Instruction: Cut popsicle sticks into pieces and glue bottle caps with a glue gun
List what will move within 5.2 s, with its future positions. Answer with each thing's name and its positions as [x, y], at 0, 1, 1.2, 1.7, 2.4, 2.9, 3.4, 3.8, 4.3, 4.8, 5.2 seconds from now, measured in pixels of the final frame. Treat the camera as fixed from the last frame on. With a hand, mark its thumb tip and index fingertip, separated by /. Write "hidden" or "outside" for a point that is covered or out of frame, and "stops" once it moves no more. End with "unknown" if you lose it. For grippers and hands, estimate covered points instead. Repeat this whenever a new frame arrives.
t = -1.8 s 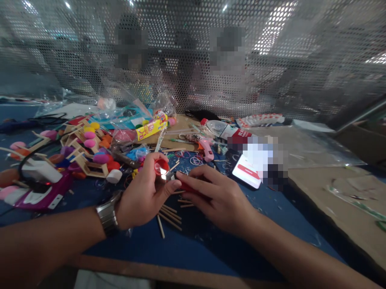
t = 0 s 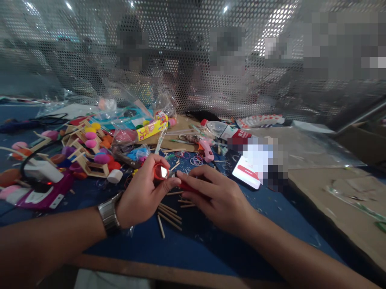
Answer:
red utility knife: [183, 184] [189, 181] [207, 165] [204, 174] [196, 191] [200, 184] [201, 184] [202, 213] [195, 204] [190, 198] [192, 194]
red bottle cap: [160, 173] [160, 170] [160, 168] [173, 190] [177, 204] [181, 216] stops
red bottle cap: hidden hidden [193, 187] [193, 187] hidden hidden hidden [183, 197] [168, 168] [162, 162] [159, 161]
left hand: [180, 176]/[168, 168] [184, 180]/[168, 169] [177, 173]/[168, 167] [178, 191]/[178, 189] [189, 204]/[195, 184] [181, 186]/[180, 174] [176, 177]/[176, 160] [193, 205]/[185, 194] [168, 167]/[176, 160] [164, 162]/[170, 153] [162, 161]/[169, 157]
right hand: [185, 191]/[174, 173] [192, 185]/[180, 168] [202, 169]/[193, 155] [201, 173]/[193, 170] [194, 192]/[191, 189] [193, 191]/[189, 181] [191, 190]/[188, 179] [188, 199]/[175, 186] [191, 185]/[190, 185] [192, 206]/[189, 200] [194, 197]/[189, 189]

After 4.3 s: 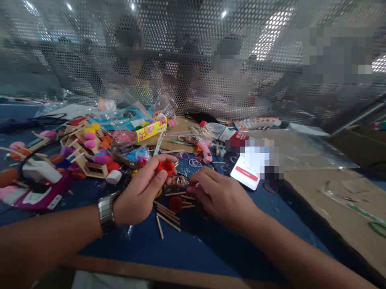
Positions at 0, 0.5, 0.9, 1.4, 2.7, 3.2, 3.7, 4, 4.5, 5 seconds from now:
red utility knife: [193, 204] [188, 199] [191, 195] [196, 184] [187, 189] stops
red bottle cap: [166, 169] [161, 163] [158, 162] [160, 170] [162, 175] stops
left hand: [167, 168]/[175, 162] [163, 163]/[169, 154] [161, 162]/[168, 158] [163, 169]/[168, 169] [185, 194]/[171, 176] [181, 187]/[173, 178] [181, 185]/[173, 178] [184, 188]/[170, 174] [184, 187]/[170, 175] [182, 184]/[172, 177]
right hand: [190, 186]/[188, 186] [190, 207]/[187, 201] [192, 198]/[187, 190] [192, 184]/[186, 178] [196, 186]/[178, 178] [194, 186]/[176, 178] [194, 186]/[176, 177] [190, 190]/[177, 175] [191, 190]/[177, 176] [191, 192]/[176, 178]

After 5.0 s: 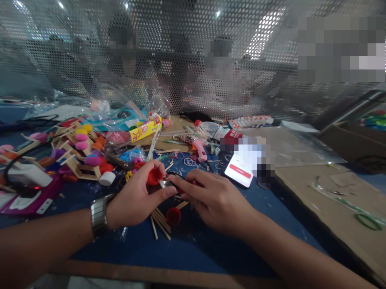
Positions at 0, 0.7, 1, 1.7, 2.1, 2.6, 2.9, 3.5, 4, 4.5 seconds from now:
left hand: [176, 185]/[165, 177] [178, 187]/[162, 169] [175, 183]/[163, 177] [173, 182]/[163, 173] [172, 180]/[162, 177] [177, 184]/[163, 168] [174, 183]/[161, 175] [174, 183]/[161, 165] [175, 184]/[161, 177] [177, 184]/[162, 169]
right hand: [184, 192]/[170, 178] [181, 189]/[170, 173] [180, 191]/[168, 175] [180, 190]/[168, 173] [180, 191]/[169, 173] [181, 190]/[167, 169] [180, 193]/[165, 172] [180, 188]/[167, 169] [180, 191]/[166, 173] [180, 190]/[168, 170]

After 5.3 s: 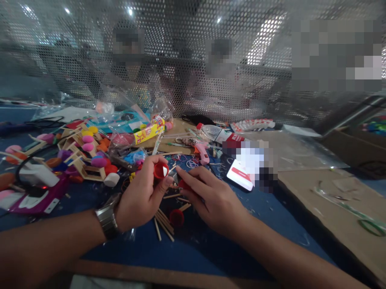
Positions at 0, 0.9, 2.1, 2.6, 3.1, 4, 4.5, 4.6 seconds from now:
red utility knife: [183, 184] [181, 187] [183, 183] [178, 190] [179, 189] [190, 181] [194, 202] [188, 217]
red bottle cap: [160, 170] [157, 177] [162, 168] [158, 175] [156, 180] [154, 170] [149, 157] [150, 159]
left hand: [173, 176]/[167, 164] [179, 185]/[164, 171] [180, 185]/[164, 160] [181, 187]/[165, 173] [183, 186]/[165, 178] [165, 164]/[162, 176] [159, 165]/[156, 155] [157, 162]/[158, 157]
right hand: [184, 189]/[174, 169] [182, 193]/[170, 173] [185, 189]/[173, 167] [179, 197]/[168, 177] [180, 197]/[168, 177] [187, 185]/[178, 168] [181, 213]/[172, 190] [180, 234]/[169, 204]

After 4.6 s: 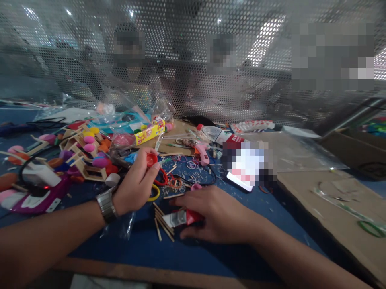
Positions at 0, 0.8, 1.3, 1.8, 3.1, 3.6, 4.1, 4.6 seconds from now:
red utility knife: [189, 217] [193, 213] [199, 187] [196, 202] [192, 194] stops
red bottle cap: [151, 160] [162, 189] [169, 209] stops
pink bottle cap: [196, 188] hidden hidden hidden [163, 180] [169, 177] stops
left hand: [158, 162]/[159, 158] [178, 204]/[175, 207] [179, 200]/[174, 202] [185, 207]/[181, 206] [172, 177]/[173, 179] [174, 169]/[177, 177] stops
right hand: [180, 234]/[170, 204] [187, 232]/[187, 213] [191, 194]/[192, 186] [182, 216]/[177, 194] [186, 198]/[175, 181] stops

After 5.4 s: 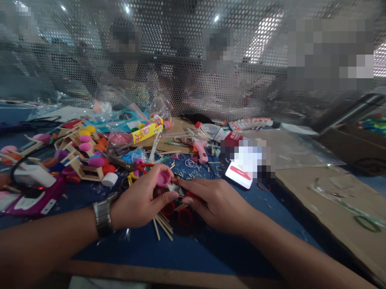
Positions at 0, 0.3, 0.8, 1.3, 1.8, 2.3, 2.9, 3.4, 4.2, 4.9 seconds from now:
red utility knife: [186, 193] [186, 193] [185, 193] [184, 193] [185, 189] [185, 191] [184, 190] [184, 188] stops
left hand: [179, 191]/[172, 183] [178, 190]/[172, 182] [178, 190]/[172, 181] [177, 191]/[170, 179] [178, 188]/[168, 169] [177, 188]/[171, 180] [180, 188]/[169, 174] [180, 186]/[168, 172] [179, 185]/[167, 176] [177, 185]/[168, 170]
right hand: [183, 197]/[173, 183] [182, 197]/[173, 183] [181, 197]/[175, 186] [181, 196]/[174, 183] [181, 194]/[173, 177] [180, 194]/[172, 181] [180, 194]/[172, 180] [180, 191]/[172, 177] stops

